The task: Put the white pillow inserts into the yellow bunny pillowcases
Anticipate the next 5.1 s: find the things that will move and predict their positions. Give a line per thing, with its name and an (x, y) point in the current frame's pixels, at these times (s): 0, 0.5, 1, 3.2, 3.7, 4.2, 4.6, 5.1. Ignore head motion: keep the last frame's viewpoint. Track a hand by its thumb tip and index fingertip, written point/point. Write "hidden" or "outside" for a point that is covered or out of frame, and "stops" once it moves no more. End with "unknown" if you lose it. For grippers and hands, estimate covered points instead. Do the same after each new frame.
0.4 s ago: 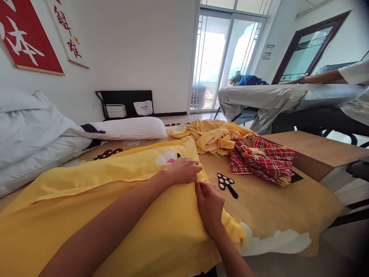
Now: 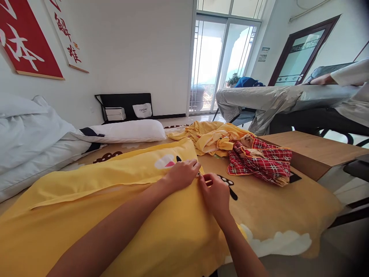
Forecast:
pillow in yellow bunny pillowcase: (124, 214) (129, 214) (127, 215) (125, 216) (125, 214) (130, 210) (125, 214) (133, 215)
left hand: (196, 172)/(195, 171) (197, 169)/(198, 169) (195, 170)/(194, 173) (20, 189)/(36, 193) (40, 198)/(46, 203) (81, 155)/(88, 146) (114, 176)/(115, 169) (77, 181)/(81, 175)

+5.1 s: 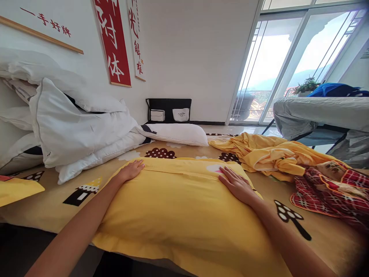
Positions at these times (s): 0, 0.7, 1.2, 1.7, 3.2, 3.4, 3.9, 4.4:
pillow in yellow bunny pillowcase: (182, 206) (182, 204) (181, 208) (185, 209) (191, 208) (189, 207) (178, 207) (180, 202)
left hand: (145, 164)/(144, 160) (145, 165)/(144, 161) (144, 165)/(142, 161) (158, 156)/(157, 153) (170, 163)/(168, 161) (169, 163)/(167, 160) (151, 166)/(149, 161) (165, 175)/(170, 168)
right hand: (220, 176)/(220, 168) (222, 176)/(222, 168) (222, 176)/(222, 168) (210, 164)/(216, 164) (230, 167)/(230, 169) (228, 164)/(230, 162) (208, 161)/(205, 161) (213, 180)/(209, 169)

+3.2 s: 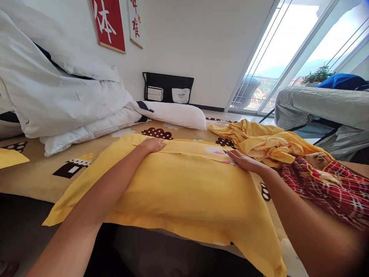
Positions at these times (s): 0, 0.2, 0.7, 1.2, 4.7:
pillow in yellow bunny pillowcase: (184, 186) (183, 185) (172, 185) (174, 181) (186, 133)
left hand: (167, 143)/(164, 142) (166, 144)/(164, 140) (147, 145)/(145, 140) (162, 155)/(166, 148) (62, 45)/(59, 57)
right hand: (228, 151)/(227, 153) (225, 148)/(227, 147) (206, 144)/(203, 144) (209, 162)/(206, 152) unknown

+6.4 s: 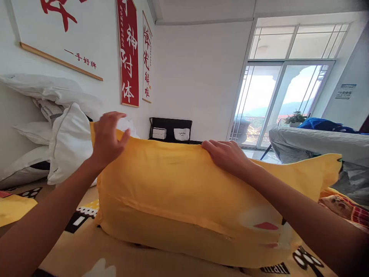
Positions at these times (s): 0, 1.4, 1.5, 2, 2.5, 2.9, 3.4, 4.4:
pillow in yellow bunny pillowcase: (196, 200) (199, 183) (197, 186) (199, 205) (198, 187) (200, 176) (189, 198) (176, 207)
left hand: (128, 132)/(128, 119) (159, 134)/(153, 138) (160, 137)/(152, 141) (193, 168)/(183, 167) (194, 144)/(175, 144) (190, 127)/(170, 127) (166, 157)/(154, 155) (143, 236)/(152, 230)
right hand: (211, 147)/(206, 151) (238, 148)/(239, 151) (233, 151)/(237, 156) (224, 166)/(223, 170) (230, 148)/(230, 151) (224, 133)/(244, 140) (234, 156)/(249, 163) (218, 251)/(205, 243)

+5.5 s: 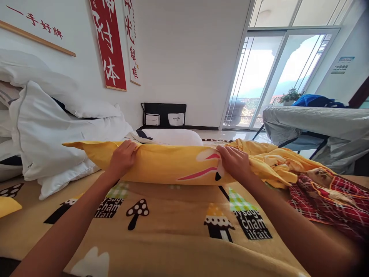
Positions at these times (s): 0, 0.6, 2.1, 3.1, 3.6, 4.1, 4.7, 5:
pillow in yellow bunny pillowcase: (176, 163) (177, 194) (178, 186) (174, 203) (176, 203) (172, 206) stops
left hand: (137, 149)/(137, 153) (125, 214)/(138, 209) (179, 207)/(184, 194) (219, 229)/(214, 233) (220, 234)/(218, 232) (230, 249)/(227, 251) (232, 253)/(228, 252) (226, 248)/(222, 248)
right hand: (220, 152)/(217, 152) (240, 219)/(228, 203) (227, 191)/(226, 193) (276, 242)/(259, 233) (290, 252)/(270, 235) (308, 268)/(284, 252) (280, 276)/(264, 257) (264, 262)/(251, 251)

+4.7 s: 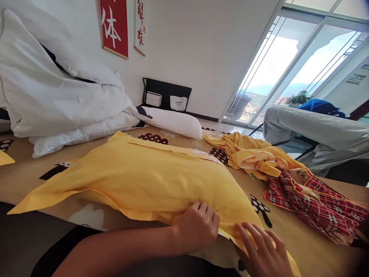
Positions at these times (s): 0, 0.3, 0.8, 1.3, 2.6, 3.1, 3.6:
pillow in yellow bunny pillowcase: (164, 180) (164, 181) (163, 182) (163, 183) (167, 176) (162, 189) (161, 188)
left hand: (212, 220)/(209, 219) (208, 216)/(204, 216) (209, 223)/(205, 222) (223, 225)/(219, 223) (126, 184)/(128, 187) (98, 212)/(108, 210) (85, 207)/(98, 202)
right hand: (246, 239)/(238, 225) (237, 228)/(228, 220) (236, 221)/(227, 216) (231, 226)/(224, 223) (206, 198)/(201, 204) (194, 239)/(196, 245) (197, 228)/(193, 233)

